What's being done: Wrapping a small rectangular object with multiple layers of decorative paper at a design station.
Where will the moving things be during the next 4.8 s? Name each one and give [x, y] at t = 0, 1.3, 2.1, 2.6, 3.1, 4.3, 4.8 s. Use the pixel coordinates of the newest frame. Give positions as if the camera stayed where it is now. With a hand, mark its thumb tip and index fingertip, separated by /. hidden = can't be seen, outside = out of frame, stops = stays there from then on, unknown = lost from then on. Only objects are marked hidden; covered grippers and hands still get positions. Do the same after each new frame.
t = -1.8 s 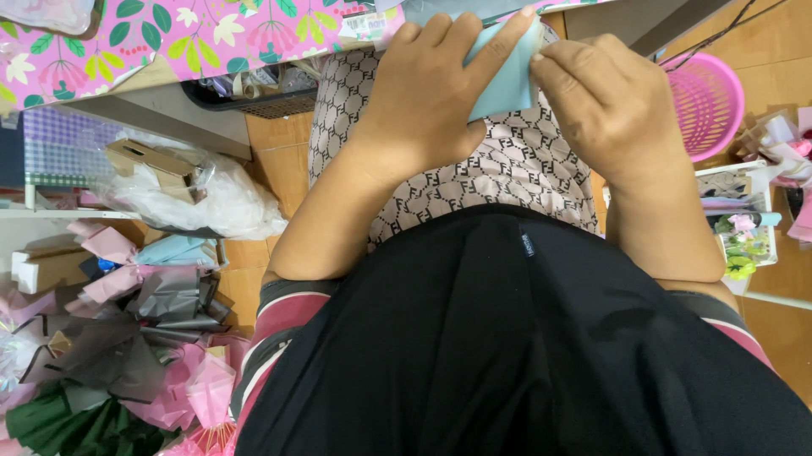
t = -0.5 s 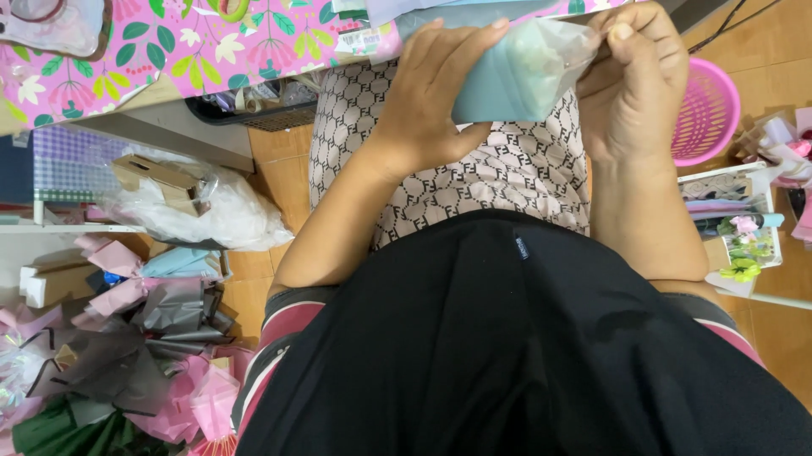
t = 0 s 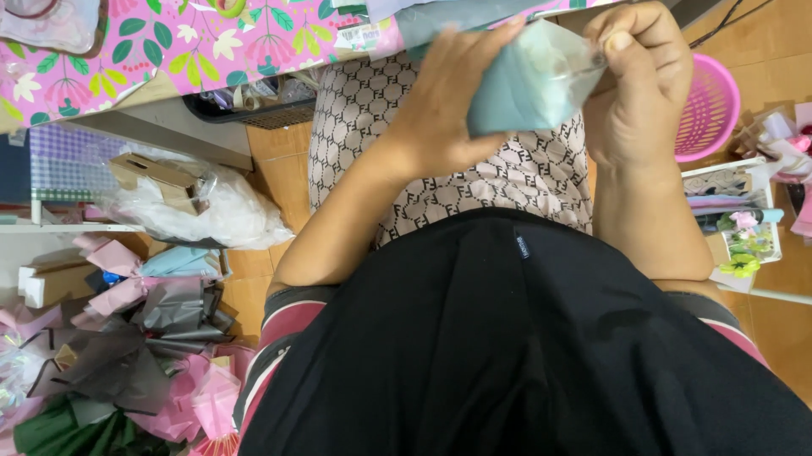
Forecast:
light blue packet in clear plastic wrap: [528, 80] [627, 78] [613, 93] [599, 101] [604, 98] [625, 46] [656, 47]
left hand: [519, 134]/[513, 30] [618, 88]/[626, 96] [595, 63]/[588, 71] [585, 65]/[575, 69] [587, 46]/[569, 46] [573, 113]/[575, 27] [618, 113]/[623, 34]
right hand: [608, 32]/[612, 41] [651, 94]/[651, 99] unknown

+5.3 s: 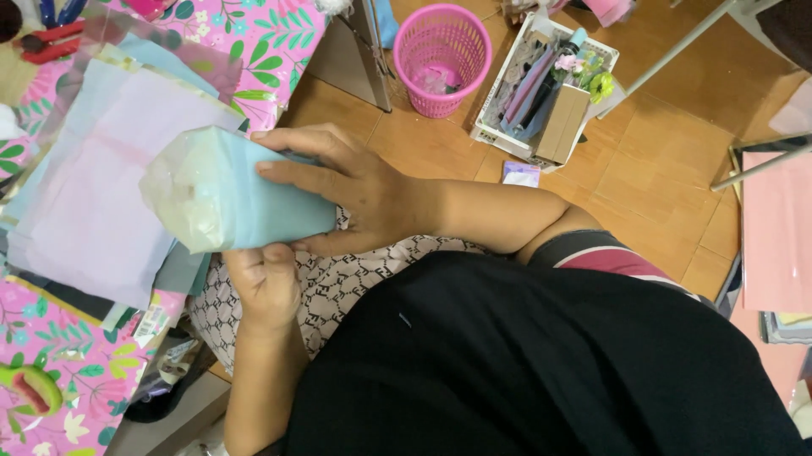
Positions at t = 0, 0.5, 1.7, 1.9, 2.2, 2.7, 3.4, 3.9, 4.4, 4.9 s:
light blue packet in clear plastic wrap: [241, 193] [231, 227] [208, 250] [209, 243] [192, 263] [179, 262] [191, 264] [201, 279] [224, 261] [216, 265]
left hand: [275, 250]/[249, 187] [229, 272]/[233, 208] [179, 316]/[153, 232] [214, 281]/[122, 250] [209, 300]/[111, 295] [184, 308]/[113, 323] [234, 290]/[107, 325] [223, 285]/[117, 295] [244, 266]/[142, 256] [237, 265]/[143, 261]
right hand: [291, 251]/[267, 171] [313, 292]/[268, 207] [248, 247]/[219, 229] [258, 240]/[230, 233] [257, 259]/[228, 240] [246, 240]/[245, 215] [252, 259]/[234, 221] [259, 279]/[229, 241] [250, 264]/[223, 224] [250, 250]/[216, 218]

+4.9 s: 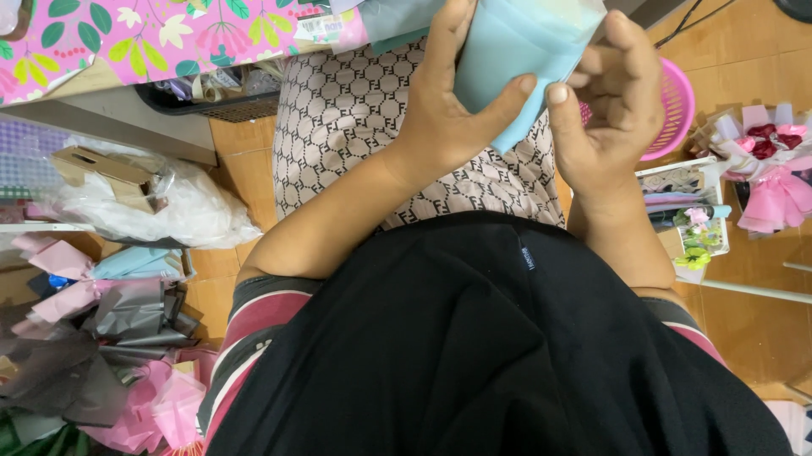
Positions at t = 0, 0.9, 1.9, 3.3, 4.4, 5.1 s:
light blue packet in clear plastic wrap: [523, 61] [515, 73] [501, 68] [337, 89] [214, 123] [212, 165]
left hand: [528, 81]/outside [536, 86]/[508, 7] [523, 73]/outside [369, 101]/[288, 38] [251, 128]/[136, 95] [147, 156]/[158, 83]
right hand: [560, 82]/[602, 27] [519, 118]/[553, 94] [507, 99]/[527, 101] [359, 145]/[377, 129] [261, 158]/[269, 151] [310, 133]/[313, 116]

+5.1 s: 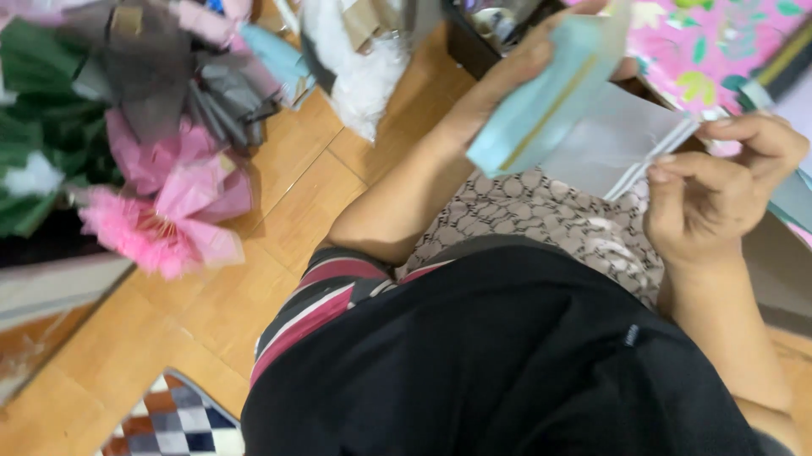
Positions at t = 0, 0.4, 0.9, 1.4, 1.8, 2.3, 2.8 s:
light blue packet in clear plastic wrap: [549, 99] [621, 122] [685, 139] [738, 138] [716, 108] outside hidden
frosted translucent zip bag: [618, 142] [728, 144] outside outside outside outside outside
left hand: [543, 48]/[595, 4] [597, 63]/[686, 68] [689, 152]/[683, 106] [731, 115]/[739, 107] [705, 107]/[712, 92] outside outside
right hand: [658, 163]/[670, 154] [760, 182]/outside outside outside outside outside outside

